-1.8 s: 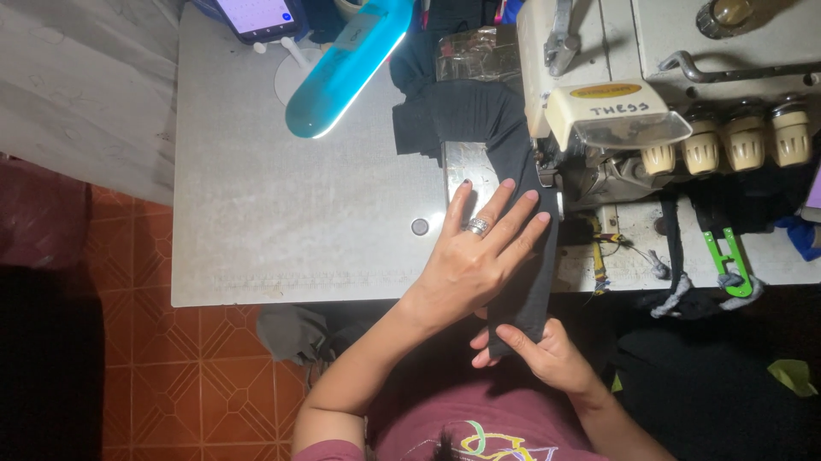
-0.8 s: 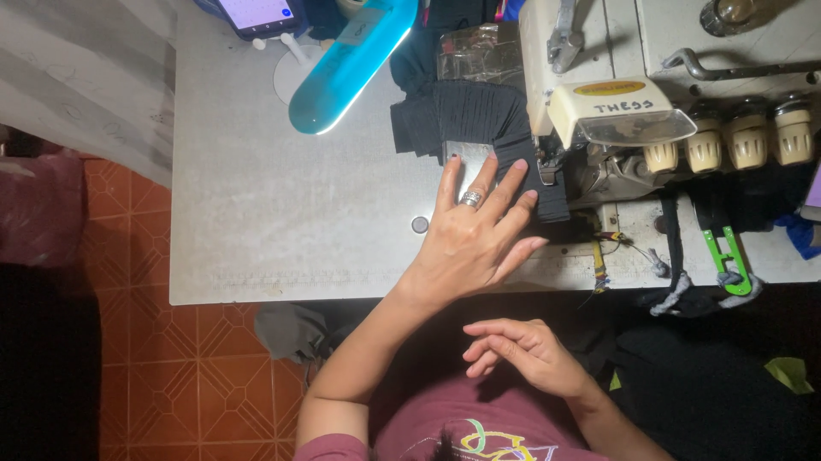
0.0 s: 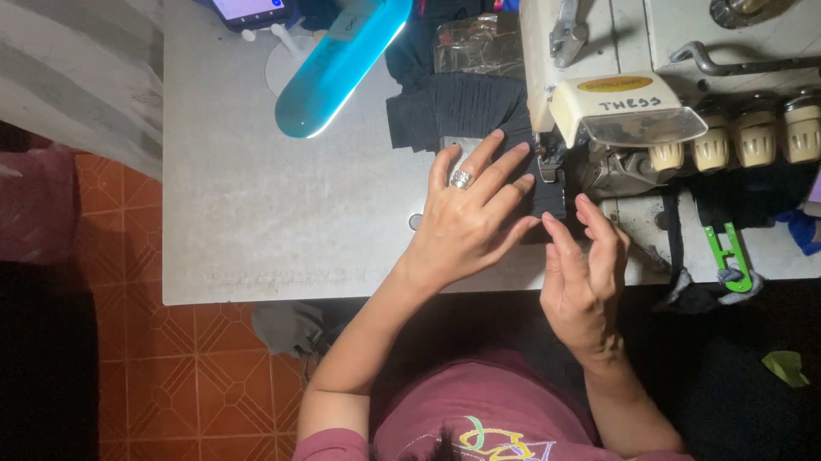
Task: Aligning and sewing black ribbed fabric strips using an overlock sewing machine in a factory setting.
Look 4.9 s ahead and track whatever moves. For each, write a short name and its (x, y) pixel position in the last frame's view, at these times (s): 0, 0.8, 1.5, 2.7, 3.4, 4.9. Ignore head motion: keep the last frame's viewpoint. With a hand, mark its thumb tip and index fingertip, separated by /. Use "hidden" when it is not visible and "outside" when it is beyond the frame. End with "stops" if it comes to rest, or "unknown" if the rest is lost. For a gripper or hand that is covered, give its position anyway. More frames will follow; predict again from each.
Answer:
black ribbed fabric strip: (485, 106) (474, 66) (455, 98) (416, 160) (411, 155) (536, 293)
left hand: (539, 213)/(531, 184) (526, 185)/(513, 129) (483, 149)/(408, 88) (529, 229)/(544, 189) (505, 209)/(530, 187) (529, 226)/(534, 178)
right hand: (555, 241)/(545, 216) (560, 234)/(535, 212) (533, 270)/(517, 257) (559, 225)/(559, 197) (560, 227)/(562, 200) (510, 406)/(491, 390)

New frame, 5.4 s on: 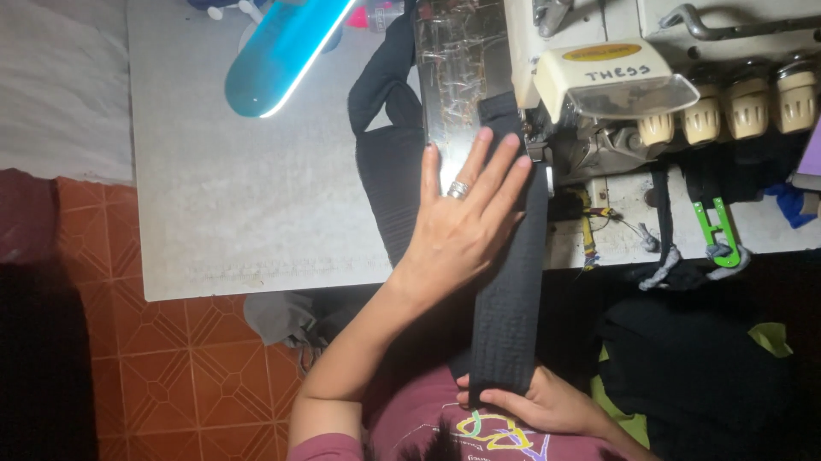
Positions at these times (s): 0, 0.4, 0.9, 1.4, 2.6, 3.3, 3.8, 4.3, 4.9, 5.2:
black ribbed fabric strip: (511, 282) (510, 288) (511, 288) (512, 280) (514, 272) (501, 148) (491, 131) (490, 126) (470, 73) (450, 98)
left hand: (518, 206)/(524, 158) (527, 227)/(537, 193) (528, 228)/(536, 194) (525, 225)/(535, 193) (520, 224)/(531, 193) (525, 228)/(531, 200) (514, 218)/(520, 181) (517, 167)/(503, 88) (490, 101)/(440, 37) (404, 245)/(395, 233)
right hand: (482, 395)/(461, 381) (481, 387)/(462, 385) (483, 384)/(466, 385) (483, 382)/(465, 385) (497, 348)/(502, 342) (515, 314)/(536, 270) (514, 274)/(531, 228) (525, 228)/(530, 186) (507, 251)/(520, 203) (532, 278)/(528, 252)

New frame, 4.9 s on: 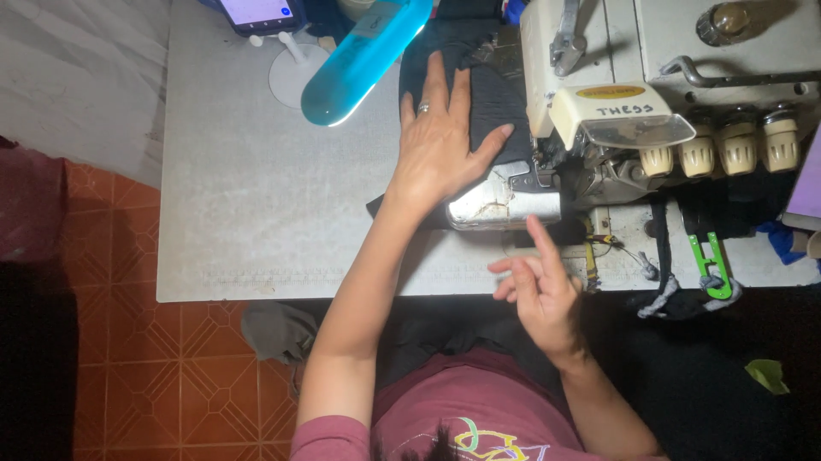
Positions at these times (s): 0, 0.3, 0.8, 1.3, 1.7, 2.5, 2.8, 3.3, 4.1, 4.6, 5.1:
black ribbed fabric strip: (485, 102) (463, 123) stops
black ribbed fabric strip: hidden hidden (342, 363) (332, 362) (330, 358) (346, 374) (381, 366) (371, 384) (473, 317) (455, 325) (311, 240)
green thread snips: (709, 261) (709, 261) (709, 261) (688, 264) (692, 257) (678, 282) (617, 297) (537, 325) (507, 331) (603, 306) (684, 246)
left hand: (506, 126)/(463, 68) (420, 253)/(412, 242) (392, 353)/(391, 360) (366, 360)/(370, 370) (374, 346)/(372, 358) (349, 356)/(347, 364) (382, 402)/(374, 391) (381, 392)/(375, 402) (480, 351)/(485, 282) (468, 335)/(485, 301) (246, 111)/(235, 69)
right hand: (516, 265)/(530, 221) (538, 293)/(534, 268) (628, 255)/(636, 243) (675, 250)/(689, 241) (691, 255)/(707, 235) (700, 274)/(711, 243) (596, 283)/(610, 254) (514, 325)/(530, 275) (500, 323)/(504, 309) (588, 279)/(597, 264) (666, 230)/(689, 212)

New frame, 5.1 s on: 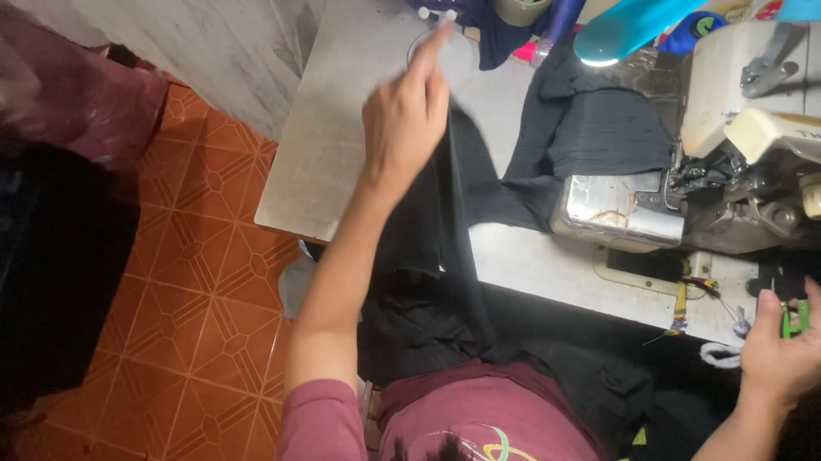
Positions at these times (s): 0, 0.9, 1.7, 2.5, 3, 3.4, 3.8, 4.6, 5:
black ribbed fabric strip: (443, 199) (444, 149) (575, 354) (572, 327) (634, 350) (592, 359) (574, 380) (606, 261) (613, 273)
left hand: (431, 68)/(446, 27) outside/(436, 10) (550, 347)/(613, 334) (558, 302)/(574, 282) (548, 270)/(561, 265) (541, 342)/(536, 308) (578, 392)/(551, 386) (626, 195)/(591, 197) (625, 194)/(591, 212)
right hand: (771, 295)/(804, 282) (773, 292)/(812, 285) (571, 350)/(580, 303) (611, 339)/(597, 324) (703, 363)/(705, 355) (643, 360)/(635, 350) (564, 377)/(553, 356) (566, 340)/(554, 340) (586, 368)/(574, 369)

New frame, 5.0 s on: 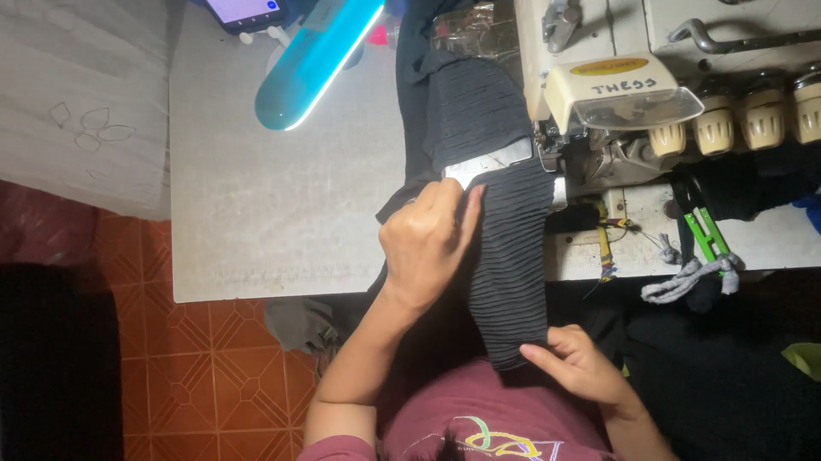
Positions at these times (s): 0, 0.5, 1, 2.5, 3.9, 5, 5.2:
black ribbed fabric strip: (509, 256) (521, 264) (525, 250) (530, 244) (528, 244) (517, 154) (514, 142)
left hand: (477, 184)/(453, 213) (487, 188)/(458, 217) (504, 204)/(486, 181) (518, 229)/(517, 208) (519, 230)/(519, 209) (514, 228)/(526, 203) (512, 233)/(526, 187)
right hand: (522, 350)/(513, 353) (549, 358)/(546, 364) (526, 352)/(526, 357) (513, 339)/(499, 333) (519, 330)/(531, 296) (529, 252)/(540, 213) (528, 244)/(538, 208)

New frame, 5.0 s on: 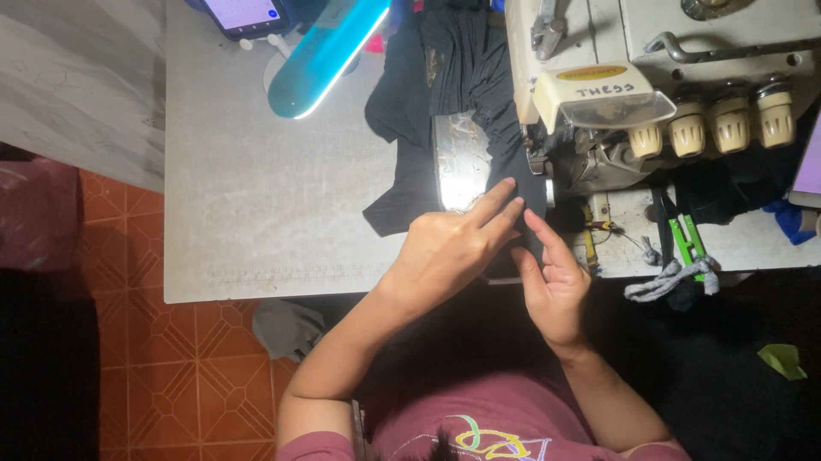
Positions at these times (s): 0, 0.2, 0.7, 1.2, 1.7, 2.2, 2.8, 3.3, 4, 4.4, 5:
black ribbed fabric strip: (507, 154) (504, 142) (490, 108) (489, 114) (465, 156) (457, 148) (471, 161) (520, 212) (519, 238) (510, 229) (514, 235)
left hand: (504, 225)/(516, 201) (502, 230)/(516, 185) (509, 178)/(501, 123) (486, 123)/(455, 139) (454, 201)/(508, 182) (464, 190)/(497, 184) (439, 250)/(436, 219) (488, 220)/(493, 185) (511, 206)/(490, 162) (496, 188)/(468, 145) (504, 204)/(492, 161)
right hand: (518, 248)/(529, 211) (517, 241)/(527, 207) (515, 220)/(520, 176) (512, 273)/(511, 231) (542, 211)/(545, 183) (534, 212)/(535, 186) (524, 253)/(518, 231) (518, 270)/(517, 236) (501, 308)/(494, 302) (486, 333)/(470, 335) (491, 336)/(478, 341)

